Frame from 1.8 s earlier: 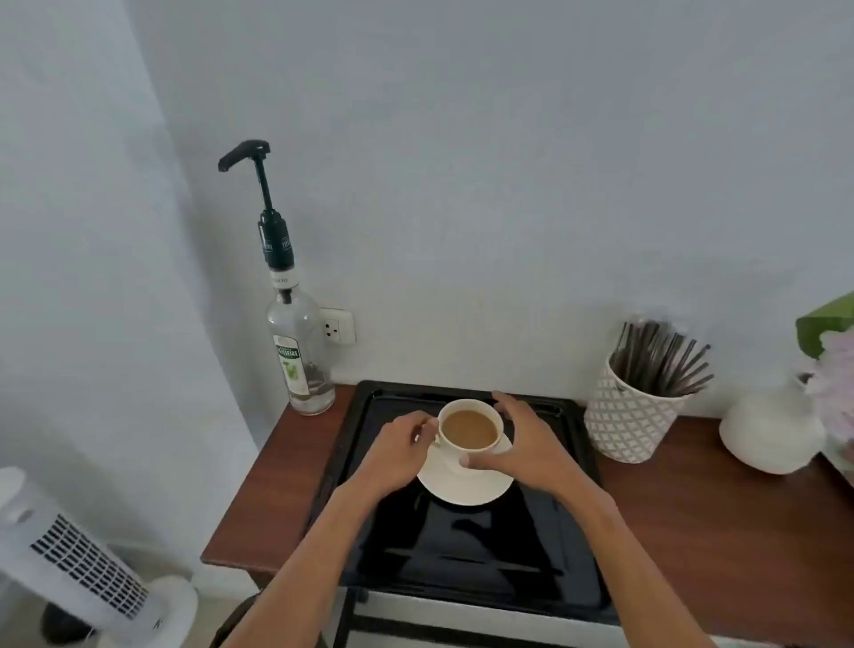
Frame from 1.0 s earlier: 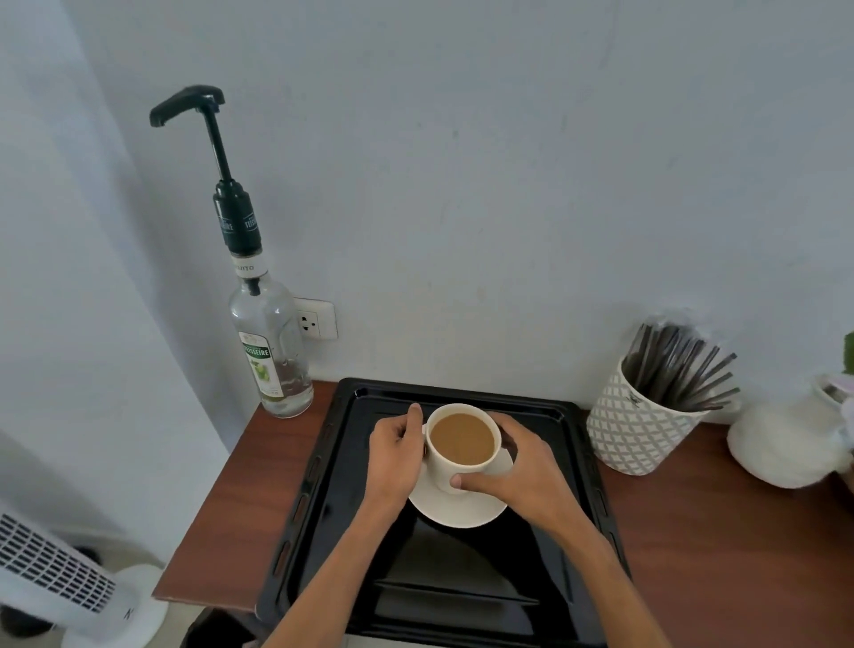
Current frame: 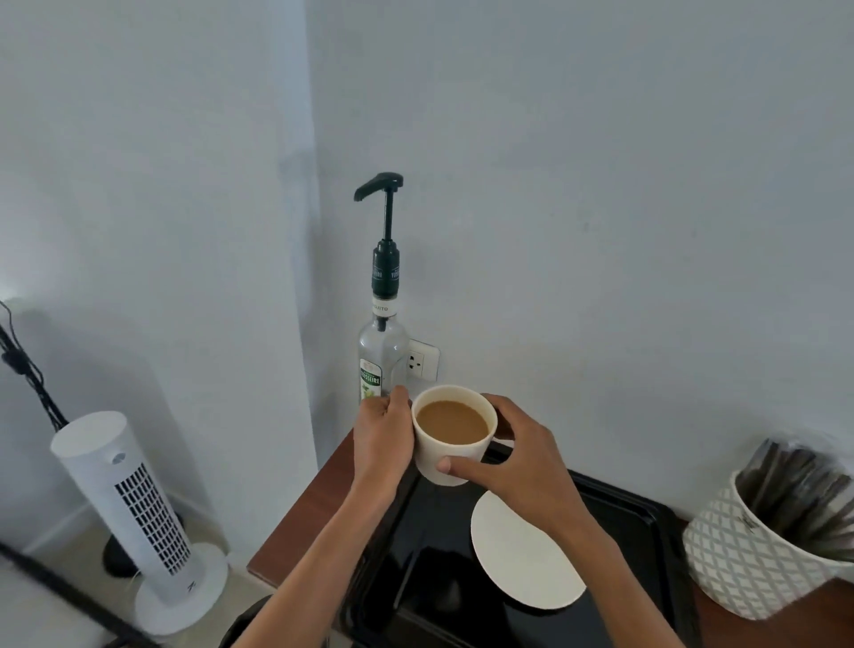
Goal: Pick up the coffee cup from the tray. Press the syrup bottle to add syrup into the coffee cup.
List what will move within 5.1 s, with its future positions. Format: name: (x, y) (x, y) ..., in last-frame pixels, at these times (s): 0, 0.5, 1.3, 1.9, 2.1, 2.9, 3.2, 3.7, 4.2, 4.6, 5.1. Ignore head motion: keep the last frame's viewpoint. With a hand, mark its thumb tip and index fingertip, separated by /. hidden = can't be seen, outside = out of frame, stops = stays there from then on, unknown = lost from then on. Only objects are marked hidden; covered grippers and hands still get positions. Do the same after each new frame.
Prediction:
white coffee cup: (452, 433) (380, 382) (345, 283) (352, 257) (348, 248) (352, 242) (351, 246) (348, 252) stops
dark green syrup pump head: (380, 184) (380, 184) (386, 190) (384, 199) stops
left hand: (400, 391)/(407, 430) (327, 347)/(319, 371) (299, 253)/(287, 269) (308, 223)/(298, 239) (305, 216)/(293, 230) (307, 213)/(293, 225) (307, 216)/(293, 228) (306, 223)/(291, 233) (307, 226)/(296, 236) (314, 228)/(306, 241) (312, 222)/(303, 235)
right hand: (437, 467)/(461, 404) (432, 388)/(455, 315) (353, 99)/(348, 183) (333, 119)/(340, 210) (327, 114)/(337, 208) (315, 112)/(336, 209) (317, 112)/(336, 211) (335, 110)/(345, 207) (324, 114)/(342, 211) (315, 109)/(341, 212) (328, 109)/(342, 208)

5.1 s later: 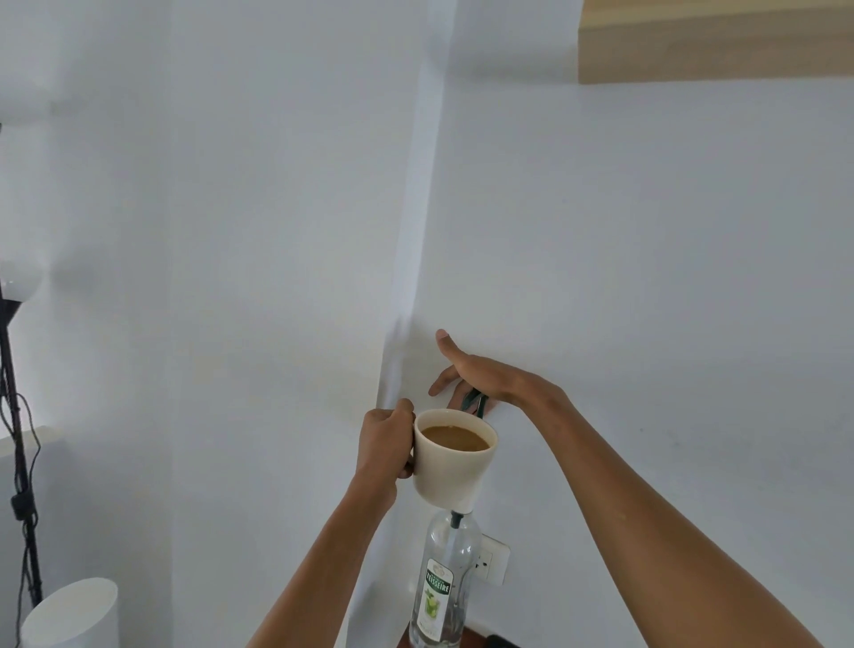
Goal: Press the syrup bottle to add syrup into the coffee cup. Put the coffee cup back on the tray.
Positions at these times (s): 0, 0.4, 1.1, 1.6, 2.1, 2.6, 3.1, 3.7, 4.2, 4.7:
white coffee cup: (454, 457) (450, 457) (451, 456) (446, 452) (447, 449) (451, 455) (462, 484) (575, 639) outside outside
left hand: (407, 416)/(405, 434) (403, 420)/(398, 436) (405, 421)/(404, 437) (401, 415)/(396, 431) (402, 412)/(399, 430) (405, 417)/(407, 434) (411, 442)/(407, 459) (507, 561)/(516, 593) outside outside
right hand: (437, 325)/(428, 398) (441, 326)/(429, 394) (435, 331)/(430, 401) (433, 334)/(431, 402) (430, 335)/(434, 411) (452, 321)/(439, 387) (543, 342)/(503, 378) (655, 604)/(594, 610) outside outside

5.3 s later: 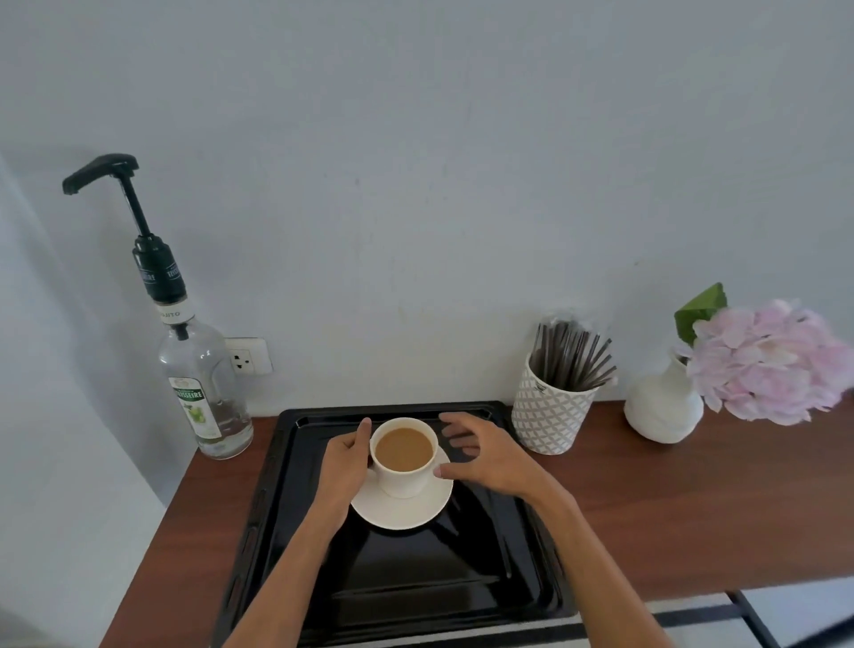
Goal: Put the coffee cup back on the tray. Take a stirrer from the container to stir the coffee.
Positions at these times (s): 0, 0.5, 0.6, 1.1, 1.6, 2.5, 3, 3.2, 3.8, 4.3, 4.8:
brown stirrer stick: hidden hidden hidden hidden hidden (577, 379) (541, 329) (497, 347) (411, 436) (426, 410) (433, 417)
right hand: (432, 475)/(438, 418) (602, 388)/(595, 372) (608, 389)/(596, 377) (595, 385)/(589, 380) (571, 394)/(560, 383) (553, 381)/(545, 385) (565, 283)/(548, 305) (518, 296)/(501, 321) (398, 394)/(403, 429) (418, 376)/(428, 416) (429, 378)/(447, 416)

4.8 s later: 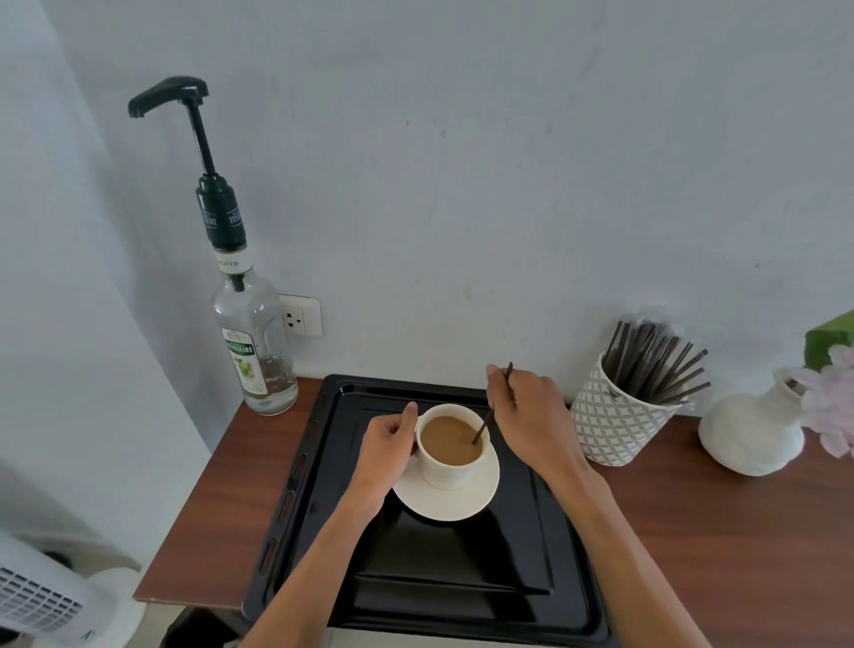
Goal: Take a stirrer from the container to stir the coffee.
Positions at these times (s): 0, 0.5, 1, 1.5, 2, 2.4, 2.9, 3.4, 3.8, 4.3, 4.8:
brown stirrer stick: (491, 409) (490, 418) (468, 415) (475, 406) (493, 414) (495, 417) (487, 426) (463, 418) (473, 417) (484, 411) (481, 415)
left hand: (413, 406)/(406, 448) (413, 406)/(409, 448) (414, 406)/(409, 448) (414, 407)/(405, 448) (414, 406)/(410, 446) (415, 407)/(408, 447) (416, 407)/(411, 449) (417, 403)/(404, 452) (405, 423)/(407, 448) (407, 434)/(412, 452) (400, 447)/(417, 450)
right hand: (492, 366)/(506, 410) (492, 372)/(497, 417) (474, 376)/(473, 420) (483, 368)/(483, 410) (495, 368)/(503, 413) (498, 371)/(509, 417) (491, 384)/(500, 430) (471, 382)/(471, 425) (481, 377)/(479, 422) (490, 365)/(486, 409) (483, 371)/(481, 415)

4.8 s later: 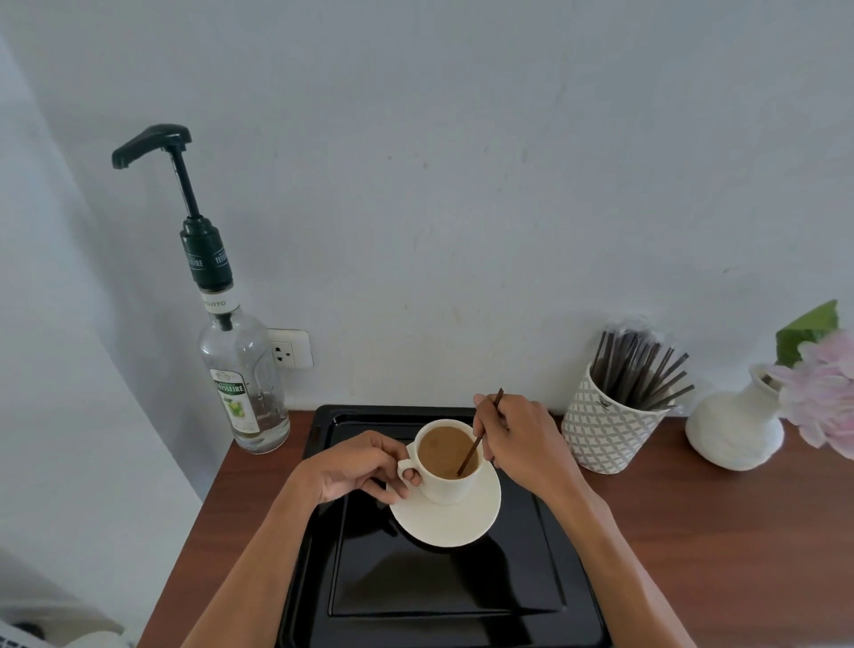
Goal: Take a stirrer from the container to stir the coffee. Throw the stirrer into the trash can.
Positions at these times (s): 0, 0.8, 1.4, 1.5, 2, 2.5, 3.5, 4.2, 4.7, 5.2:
brown stirrer stick: (479, 437) (477, 431) (478, 422) (478, 424) (476, 411) (463, 416) (46, 589) (194, 640) hidden hidden
left hand: (399, 475)/(417, 477) (415, 463)/(425, 474) (400, 468)/(411, 463) (406, 479)/(412, 464) (405, 464)/(412, 451) (313, 472)/(314, 451) outside (156, 558)/(129, 512) (170, 557)/(132, 516) (171, 559)/(140, 513)
right hand: (478, 393)/(480, 436) (478, 386)/(476, 432) (489, 372)/(483, 415) (489, 374)/(482, 418) (493, 365)/(485, 409) (506, 379)/(475, 418) (83, 551)/(50, 586) (189, 631)/outside (212, 643)/outside outside

